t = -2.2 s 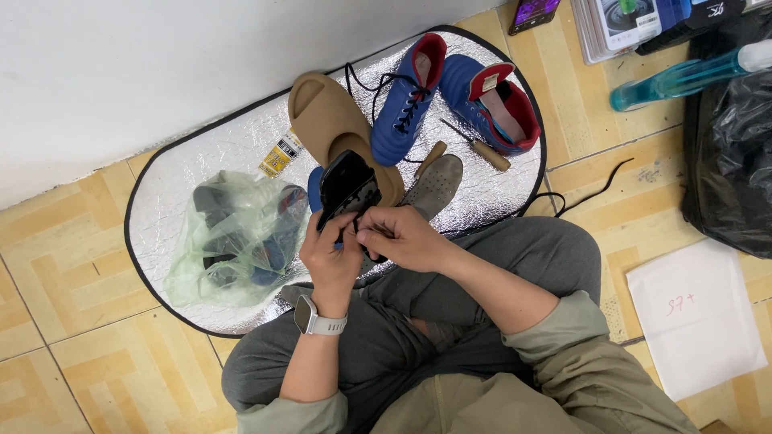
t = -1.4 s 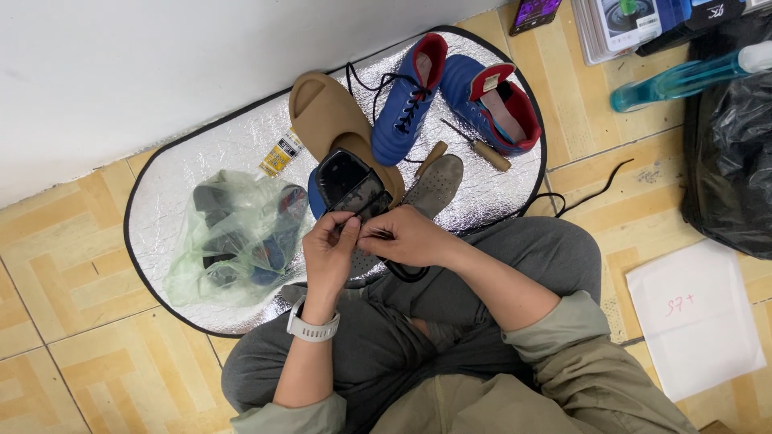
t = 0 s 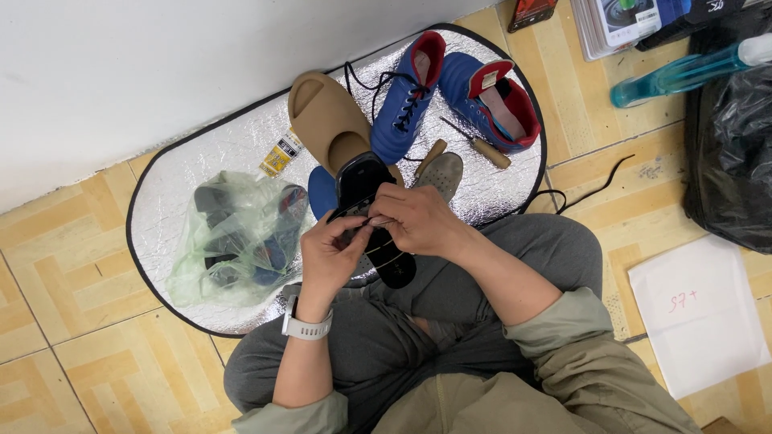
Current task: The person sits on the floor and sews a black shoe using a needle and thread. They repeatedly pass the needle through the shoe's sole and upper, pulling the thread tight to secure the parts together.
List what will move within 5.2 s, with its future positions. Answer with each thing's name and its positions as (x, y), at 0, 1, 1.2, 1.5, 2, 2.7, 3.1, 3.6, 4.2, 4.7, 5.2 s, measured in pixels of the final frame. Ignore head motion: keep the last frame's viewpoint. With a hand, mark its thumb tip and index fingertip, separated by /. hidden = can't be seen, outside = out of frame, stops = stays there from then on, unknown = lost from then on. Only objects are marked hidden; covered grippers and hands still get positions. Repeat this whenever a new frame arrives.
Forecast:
black slide sandal: (370, 211) (367, 210) (368, 209) (369, 208) (371, 206) (370, 209) (352, 206) (261, 197) (205, 216) (170, 221) (185, 210)
long black lace thread: (579, 199) (580, 198) (581, 198) (582, 197) (585, 197) (510, 199) (431, 195) (447, 230) (457, 187) (399, 163) (414, 171)
metal tweezers: hidden hidden hidden hidden hidden hidden hidden (506, 306) hidden hidden (542, 41)
left hand: (367, 225)/(367, 219) (357, 217)/(361, 219) (357, 217)/(364, 216) (350, 218)/(360, 208) (354, 220)/(362, 208) (365, 215)/(362, 203) (347, 210)/(348, 203) (253, 210)/(256, 199) (205, 242)/(202, 225) (179, 248)/(170, 232) (184, 235)/(179, 222)
right hand: (372, 207)/(376, 221) (367, 223)/(373, 232) (367, 218)/(370, 223) (371, 218)/(365, 221) (362, 217)/(363, 209) (368, 202)/(366, 196) (420, 224)/(405, 188) (481, 237)/(491, 252) (661, 158)/(657, 139) (610, 105)/(584, 85) (561, 8)/outside

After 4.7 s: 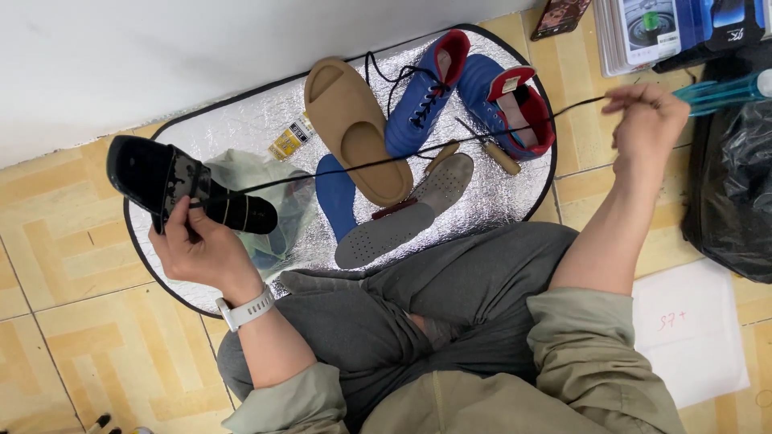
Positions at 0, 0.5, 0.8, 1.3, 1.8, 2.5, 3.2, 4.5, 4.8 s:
black slide sandal: (187, 188) (203, 178) (222, 171) (355, 175) (367, 171) (381, 175) (381, 182) stops
long black lace thread: (416, 154) (428, 165) (438, 157) (502, 135) (499, 132) (505, 133) (515, 127) (491, 129) (498, 128)
metal tweezers: hidden (570, 46) (600, 62) hidden hidden hidden hidden hidden hidden
left hand: (193, 217)/(187, 199) (200, 204)/(197, 190) (220, 197)/(219, 184) (349, 196)/(361, 190) (361, 195)/(371, 189) (368, 203)/(369, 190) (366, 207)/(367, 187) (370, 207)/(376, 190) (367, 199)/(371, 189)
right hand: (634, 113)/(610, 91) (593, 14)/outside (637, 9)/outside (370, 217)/(366, 190) (373, 210)/(371, 221) (383, 216)/(375, 227) (386, 197)/(376, 196) (395, 189)/(385, 199) (382, 195)/(384, 203)

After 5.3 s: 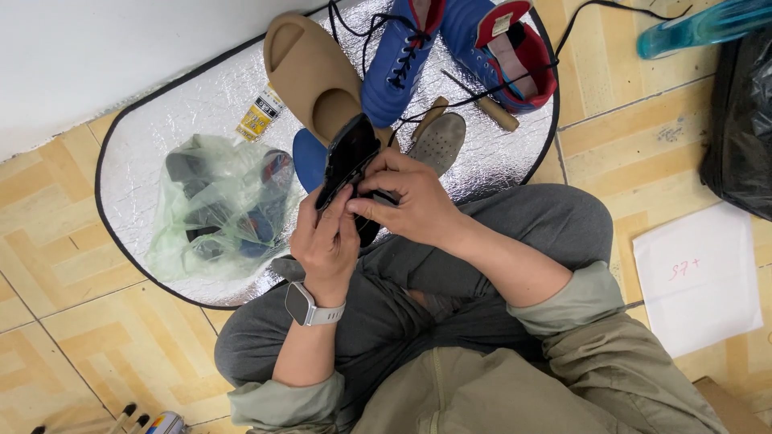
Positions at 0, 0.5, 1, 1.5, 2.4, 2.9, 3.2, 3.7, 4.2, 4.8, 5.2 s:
black slide sandal: (356, 169) (365, 170) (384, 184) (296, 163) (235, 171) (330, 171) (327, 159) (335, 157) (347, 166) stops
long black lace thread: (495, 90) (500, 83) (503, 86) (406, 227) (350, 218) (419, 186) (409, 186) (397, 187) (348, 187) (401, 165) (403, 168)
left hand: (342, 196)/(349, 182) (345, 186)/(351, 179) (356, 193)/(372, 190) (279, 178)/(292, 171) (239, 190)/(245, 186) (329, 201)/(331, 184) (319, 197)/(327, 175) (331, 204)/(325, 175) (336, 205)/(337, 176) stops
right hand: (349, 201)/(358, 193) (351, 203)/(353, 193) (354, 204)/(355, 196) (484, 328)/(473, 320) (389, 203)/(389, 187) (339, 217)/(341, 225) (344, 215)/(352, 239) (352, 220)/(351, 242) (356, 183)/(340, 184) (350, 193)/(351, 185) (352, 197)/(352, 192)

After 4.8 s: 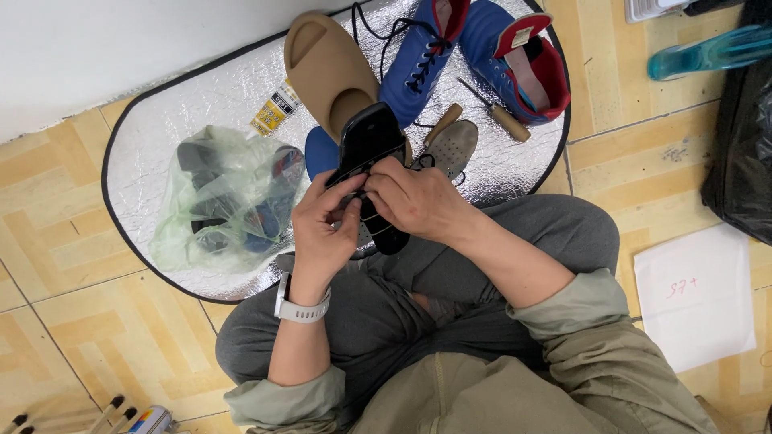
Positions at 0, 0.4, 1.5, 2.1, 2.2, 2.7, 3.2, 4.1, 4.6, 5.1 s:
black slide sandal: (374, 166) (369, 166) (316, 170) (311, 201) (309, 208) (381, 319) (441, 399) (445, 323) (435, 307) (416, 294)
long black lace thread: (425, 162) (427, 164) (418, 213) (434, 249) (434, 249) (434, 249) (486, 313) (418, 308) (417, 317) (374, 251)
metal tweezers: hidden hidden hidden (474, 266) (475, 269) (469, 335) outside (448, 367) (442, 370) (517, 323)
left hand: (352, 199)/(363, 174) (348, 196)/(358, 175) (295, 188)/(287, 182) (289, 219)/(283, 214) (287, 225)/(282, 219) (341, 330)/(355, 334) (388, 411)/(412, 419) (418, 338)/(416, 339) (411, 306)/(408, 303) (395, 299)/(393, 295)
right hand: (369, 187)/(370, 180) (372, 192)/(370, 187) (433, 204)/(452, 162) (468, 270)/(498, 242) (469, 270)/(491, 244) (477, 349)/(462, 317) outside/(478, 425) (470, 357)/(460, 357) (481, 368)/(456, 348) (538, 340)/(527, 334)

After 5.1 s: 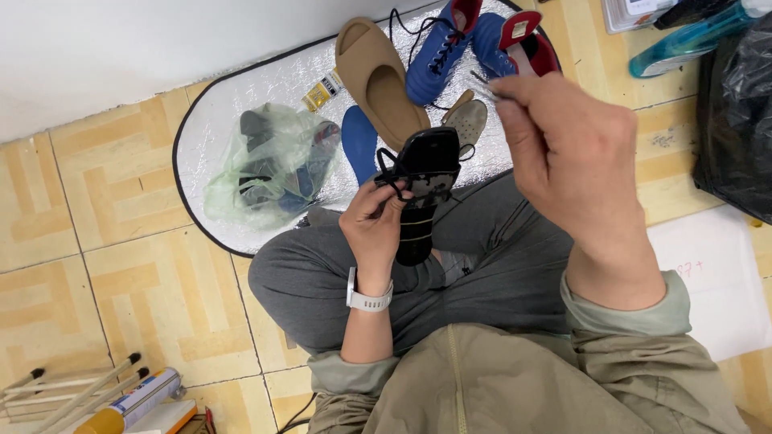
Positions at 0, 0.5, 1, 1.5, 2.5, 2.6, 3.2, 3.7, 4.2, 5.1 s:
black slide sandal: (421, 190) (421, 183) (427, 180) (421, 203) (316, 156) (307, 152) (412, 133) (409, 133) (411, 147) (420, 154)
long black lace thread: (388, 166) (395, 190) (406, 191) (423, 164) (549, 204) (552, 207) (542, 208) (537, 205) stops
metal tweezers: (486, 87) (406, 187) (419, 184) (440, 164) hidden hidden hidden (418, 169) (415, 154) (426, 217)
left hand: (402, 196)/(401, 188) (400, 189)/(404, 186) (411, 192)/(415, 186) (410, 192)/(414, 187) (301, 160)/(294, 152) (291, 154)/(282, 147) (386, 157)/(397, 149) (388, 160)/(401, 153) (397, 170)/(400, 152) (404, 190)/(395, 164)
right hand: (502, 109)/(492, 92) (411, 187)/(410, 177) (431, 189)/(433, 181) (431, 152)/(432, 148) outside outside (419, 189)/(419, 157) (408, 171)/(406, 168) (408, 164)/(402, 179) (410, 216)/(404, 227)

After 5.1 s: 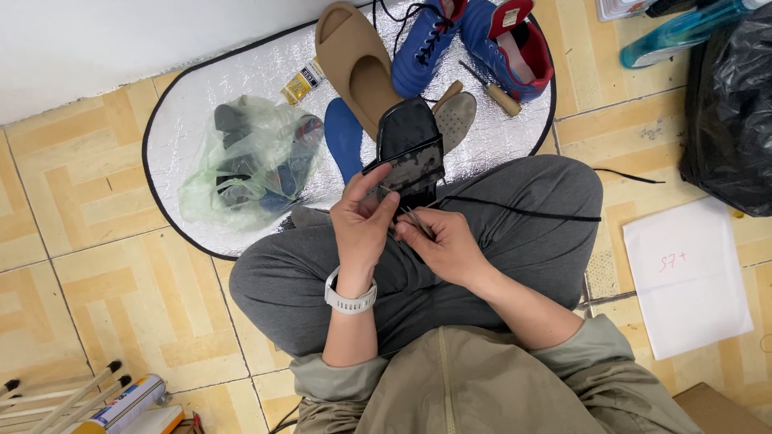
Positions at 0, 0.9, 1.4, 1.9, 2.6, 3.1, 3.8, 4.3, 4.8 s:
black slide sandal: (410, 157) (417, 172) (422, 173) (417, 179) (420, 180) (412, 184) (403, 214) (412, 229) (342, 183)
long black lace thread: (531, 213) (529, 200) (527, 193) (527, 195) (536, 195) (534, 200) (399, 196) (424, 204) hidden
metal tweezers: (419, 223) (417, 224) (401, 220) (419, 225) (420, 227) (413, 224) (405, 223) (409, 206) hidden
left hand: (395, 195)/(384, 168) (394, 205)/(390, 171) (396, 201)/(398, 172) (392, 203)/(395, 185) (390, 201)/(395, 202) (394, 203)/(394, 198) (405, 207)/(413, 202) (405, 221)/(405, 208) (332, 195)/(331, 187)
right hand: (402, 223)/(396, 234) (420, 198)/(409, 189) (416, 191)/(405, 183) (413, 197)/(409, 196) (411, 202)/(394, 200) (412, 195)/(398, 199) (416, 178)/(409, 186) (434, 134)/(428, 140) unknown

